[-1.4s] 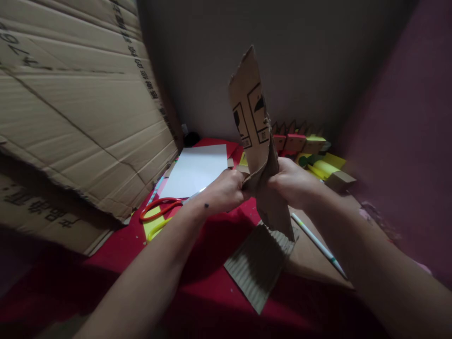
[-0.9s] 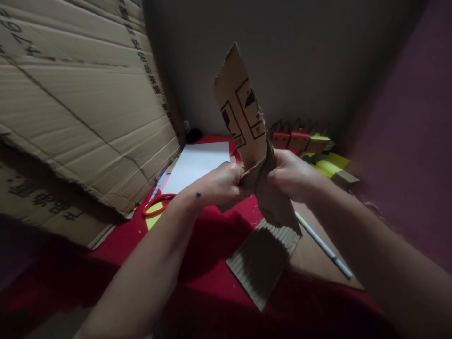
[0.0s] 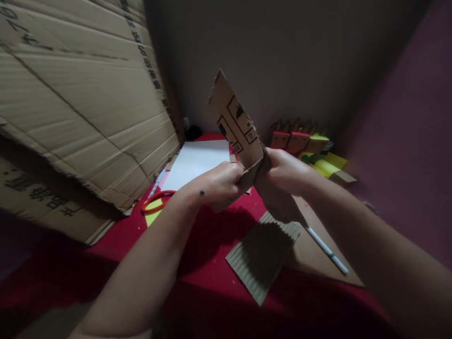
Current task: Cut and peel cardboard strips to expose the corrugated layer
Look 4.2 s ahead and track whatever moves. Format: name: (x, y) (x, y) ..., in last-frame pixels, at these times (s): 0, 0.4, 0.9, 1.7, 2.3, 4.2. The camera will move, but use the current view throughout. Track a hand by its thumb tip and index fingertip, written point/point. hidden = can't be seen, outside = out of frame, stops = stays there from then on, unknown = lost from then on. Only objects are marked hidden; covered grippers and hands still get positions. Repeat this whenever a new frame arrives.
printed brown cardboard strip: (251, 158) (270, 177) (287, 179) (283, 191) (281, 194) (261, 215)
left hand: (242, 190)/(241, 196) (243, 154)/(247, 159) (268, 202)/(281, 184) (268, 197)/(278, 199) (266, 187)/(274, 197) (257, 224)/(264, 223)
right hand: (260, 177)/(250, 170) (278, 178)/(270, 166) unknown

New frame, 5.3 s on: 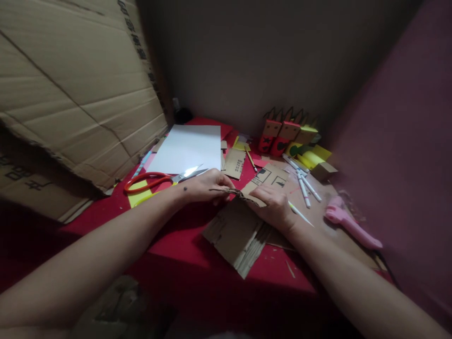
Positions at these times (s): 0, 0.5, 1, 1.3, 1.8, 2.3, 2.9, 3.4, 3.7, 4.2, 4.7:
printed brown cardboard strip: (247, 205) (247, 205) (247, 206) (247, 207) (251, 202) (252, 202) (255, 199) (256, 197) (253, 196) stops
left hand: (234, 194)/(235, 201) (233, 200)/(233, 205) (233, 203)/(234, 206) (232, 199)/(234, 205) (235, 194)/(234, 199) (245, 196)/(250, 198) (250, 196)/(256, 193) (251, 197)/(255, 195) (248, 199)/(253, 196) (247, 199)/(251, 196) (251, 186)/(243, 183)
right hand: (248, 197)/(249, 201) (247, 197)/(249, 201) (245, 198)/(250, 202) (245, 199)/(249, 201) (250, 194)/(249, 192) (253, 192)/(248, 186) (252, 184)/(259, 178) (253, 181)/(262, 173) (249, 184)/(258, 177) (250, 182)/(261, 171) (251, 186)/(254, 173)

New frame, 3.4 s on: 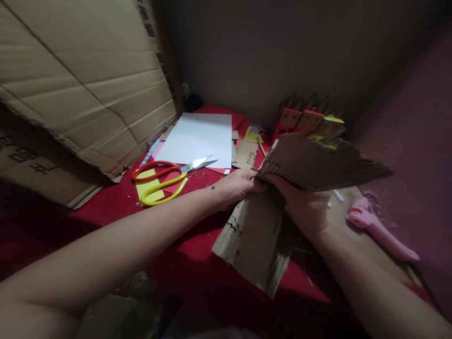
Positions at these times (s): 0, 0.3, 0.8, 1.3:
left hand: (266, 193)/(271, 190) (262, 195)/(268, 192) (261, 195)/(266, 192) (267, 181)/(258, 177)
right hand: (269, 176)/(281, 167) (265, 178)/(276, 171) (267, 176)/(280, 164) (267, 180)/(271, 167)

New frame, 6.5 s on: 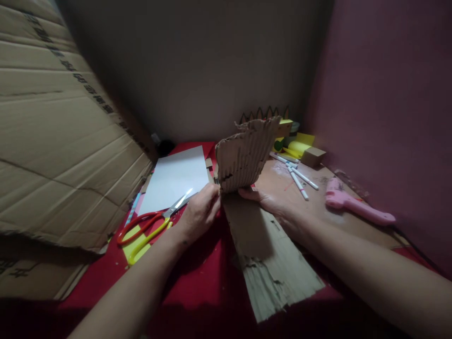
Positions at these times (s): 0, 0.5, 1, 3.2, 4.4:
printed brown cardboard strip: (246, 198) (244, 201) (246, 203) (233, 203) (235, 206)
left hand: (220, 197)/(221, 203) (218, 197)/(220, 200) (223, 197)/(223, 202) (213, 206)/(225, 199) (220, 208)/(228, 199)
right hand: (237, 191)/(233, 186) (239, 193)/(234, 195) (241, 201)/(236, 193) (239, 214)/(235, 203) (249, 216)/(231, 200)

